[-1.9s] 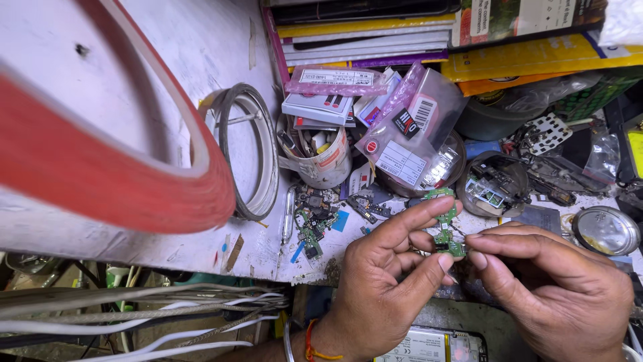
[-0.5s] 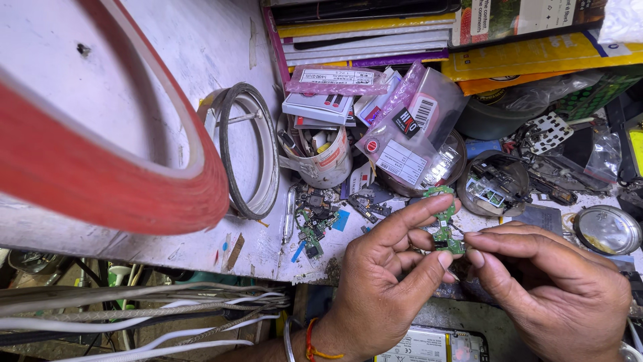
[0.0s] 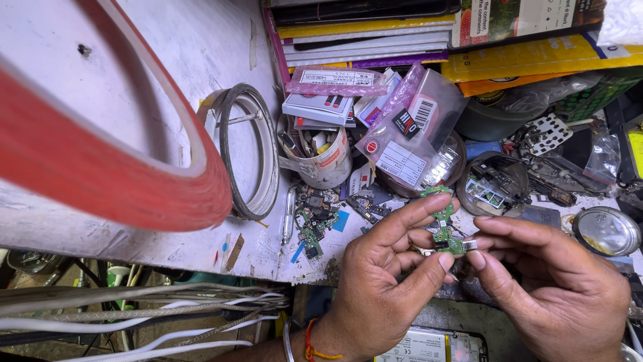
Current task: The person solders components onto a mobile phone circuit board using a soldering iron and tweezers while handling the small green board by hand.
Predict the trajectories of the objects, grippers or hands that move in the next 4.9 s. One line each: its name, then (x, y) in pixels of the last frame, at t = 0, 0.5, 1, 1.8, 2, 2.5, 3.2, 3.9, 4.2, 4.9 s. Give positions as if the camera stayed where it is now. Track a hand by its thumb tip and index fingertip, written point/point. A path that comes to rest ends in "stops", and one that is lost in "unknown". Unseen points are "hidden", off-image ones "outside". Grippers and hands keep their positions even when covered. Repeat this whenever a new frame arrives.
small green circuit board: (443, 221) (441, 220) (439, 217) (458, 227) (470, 225) (526, 245) (504, 242) (500, 264) (507, 254) (495, 253)
left hand: (447, 261)/(446, 196) (444, 258)/(447, 197) (433, 255)/(450, 236) (462, 269)/(461, 253) (460, 268)/(459, 256) (458, 279)/(465, 266) (452, 259)/(462, 243) (455, 264)/(468, 247) (459, 267)/(467, 241) (455, 269)/(461, 248)
right hand: (480, 257)/(489, 220) (486, 256)/(495, 234) (493, 253)/(499, 229) (480, 267)/(514, 234) (497, 272)/(542, 217) (517, 253)/(523, 236) (516, 251)/(539, 225) (493, 268)/(505, 239) (501, 260)/(512, 230) (491, 257)/(497, 230)

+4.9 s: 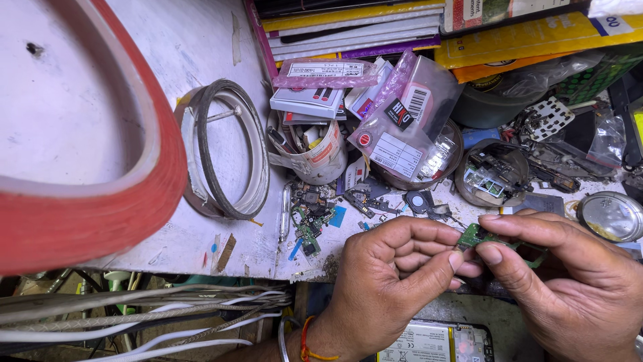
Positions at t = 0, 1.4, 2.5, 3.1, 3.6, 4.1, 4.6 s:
small green circuit board: (492, 242) (472, 241) (487, 240) (488, 240) (490, 240) (488, 232) (464, 225)
left hand: (450, 260)/(457, 237) (451, 261)/(464, 213) (453, 263)/(466, 217) (451, 261)/(465, 216) (452, 260)/(464, 221) (444, 247)/(454, 211) (429, 242)/(433, 205)
right hand: (489, 247)/(494, 218) (489, 243)/(486, 221) (493, 245)/(496, 221) (491, 246)/(496, 223) (503, 245)/(502, 217) (605, 276)/(586, 233) (610, 331)/(590, 305)

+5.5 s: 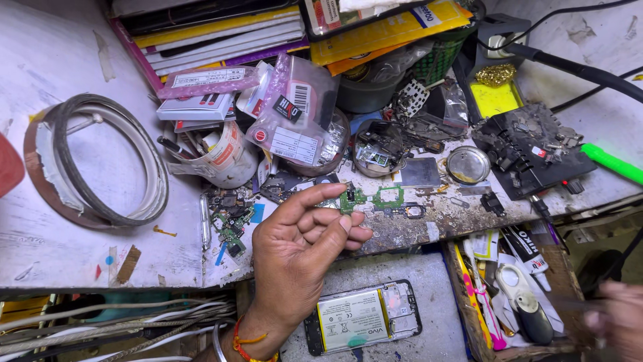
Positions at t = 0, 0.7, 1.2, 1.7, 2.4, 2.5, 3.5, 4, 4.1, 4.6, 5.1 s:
metal tweezers: (583, 305) (555, 223) (534, 216) (524, 210) (523, 211) (521, 209) (473, 249) (440, 242) stops
right hand: (555, 298)/(560, 288) (514, 211)/(514, 198) (491, 193)/(502, 185) (483, 189)/(495, 177) (481, 188)/(494, 177) (482, 187)/(495, 177) (461, 249)/(466, 234) (415, 239)/(420, 228) (412, 239)/(416, 228) (411, 238)/(415, 225) (413, 236)/(414, 223)

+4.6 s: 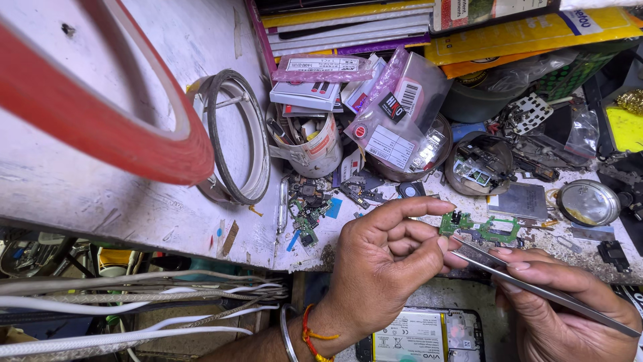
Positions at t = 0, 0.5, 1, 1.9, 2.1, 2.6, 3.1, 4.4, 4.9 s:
small green circuit board: (480, 228) (482, 229) (483, 230) (484, 231) (484, 231) (484, 232) (483, 230) (490, 242) (488, 248)
metal tweezers: (546, 292) (545, 289) (546, 288) (549, 289) (547, 290) (547, 292) (571, 288) outside outside
left hand: (439, 244)/(449, 208) (440, 244)/(449, 208) (440, 245)/(451, 209) (440, 245)/(452, 211) (440, 244)/(452, 210) (442, 245)/(451, 211) (441, 244)/(450, 210) (450, 256)/(457, 223) (450, 264)/(463, 234)
right hand: (510, 277)/(518, 264) (514, 276)/(518, 262) (514, 274)/(517, 262) (516, 275)/(523, 264) (516, 276)/(520, 264) (514, 278)/(518, 265) (534, 275)/(540, 266) outside outside

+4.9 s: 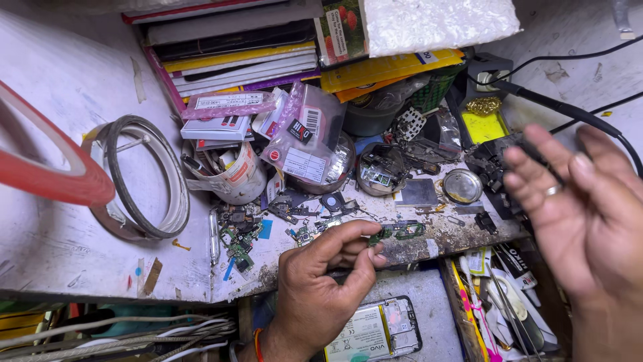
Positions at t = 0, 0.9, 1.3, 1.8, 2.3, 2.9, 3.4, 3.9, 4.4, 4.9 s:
small green circuit board: (396, 233) (398, 225) (400, 225) (398, 224) (400, 225) (399, 225) (399, 225) (400, 226) (392, 219) (385, 214)
soldering iron with dark handle: (537, 99) (572, 209) (551, 240) (540, 237) (536, 234) (533, 233) (532, 234) (534, 233) (557, 234) (450, 268)
left hand: (371, 254)/(375, 225) (370, 247)/(372, 219) (371, 248)/(372, 218) (372, 245)/(370, 217) (373, 245)/(370, 217) (372, 246)/(371, 218) (371, 248)/(370, 219) (372, 247)/(371, 218) (366, 241)/(365, 212) (357, 232)/(360, 205)
right hand: (588, 159)/(577, 131) (585, 244)/(577, 221) (528, 229)/(541, 220) (514, 222)/(525, 215) (506, 217)/(520, 210) (503, 214)/(516, 208) (502, 215)/(516, 209) (508, 219)/(520, 210) (585, 276)/(570, 261) (466, 278)/(459, 257)

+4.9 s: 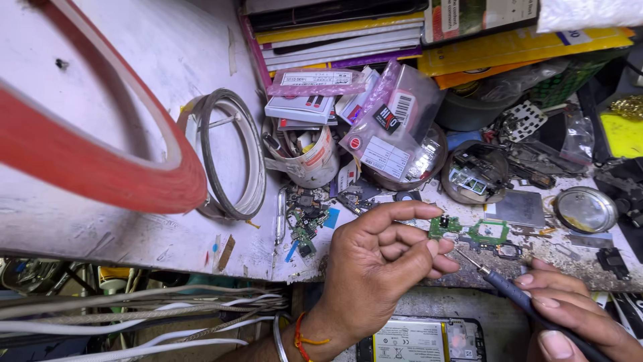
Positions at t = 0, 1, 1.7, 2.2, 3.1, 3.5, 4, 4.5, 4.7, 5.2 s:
small green circuit board: (468, 230) (477, 242) (498, 286) (497, 286) (496, 286) (493, 260) stops
soldering iron with dark handle: (532, 307) (564, 283) (562, 291) (562, 295) (561, 295) (604, 295) (529, 320) (523, 316) (523, 316) (582, 313)
left hand: (430, 244)/(437, 213) (441, 259)/(450, 226) (472, 300)/(485, 270) (470, 299)/(485, 270) (472, 299)/(483, 270) (450, 274)/(459, 241) stops
right hand: (551, 323)/(547, 296) (575, 330)/(574, 309) (526, 302)/(561, 289) (524, 303)/(555, 286) (523, 304)/(556, 288) (612, 354)/(602, 326) (580, 342)/(557, 324) (565, 334)/(542, 314) (563, 333)/(540, 313) (588, 346)/(577, 326)

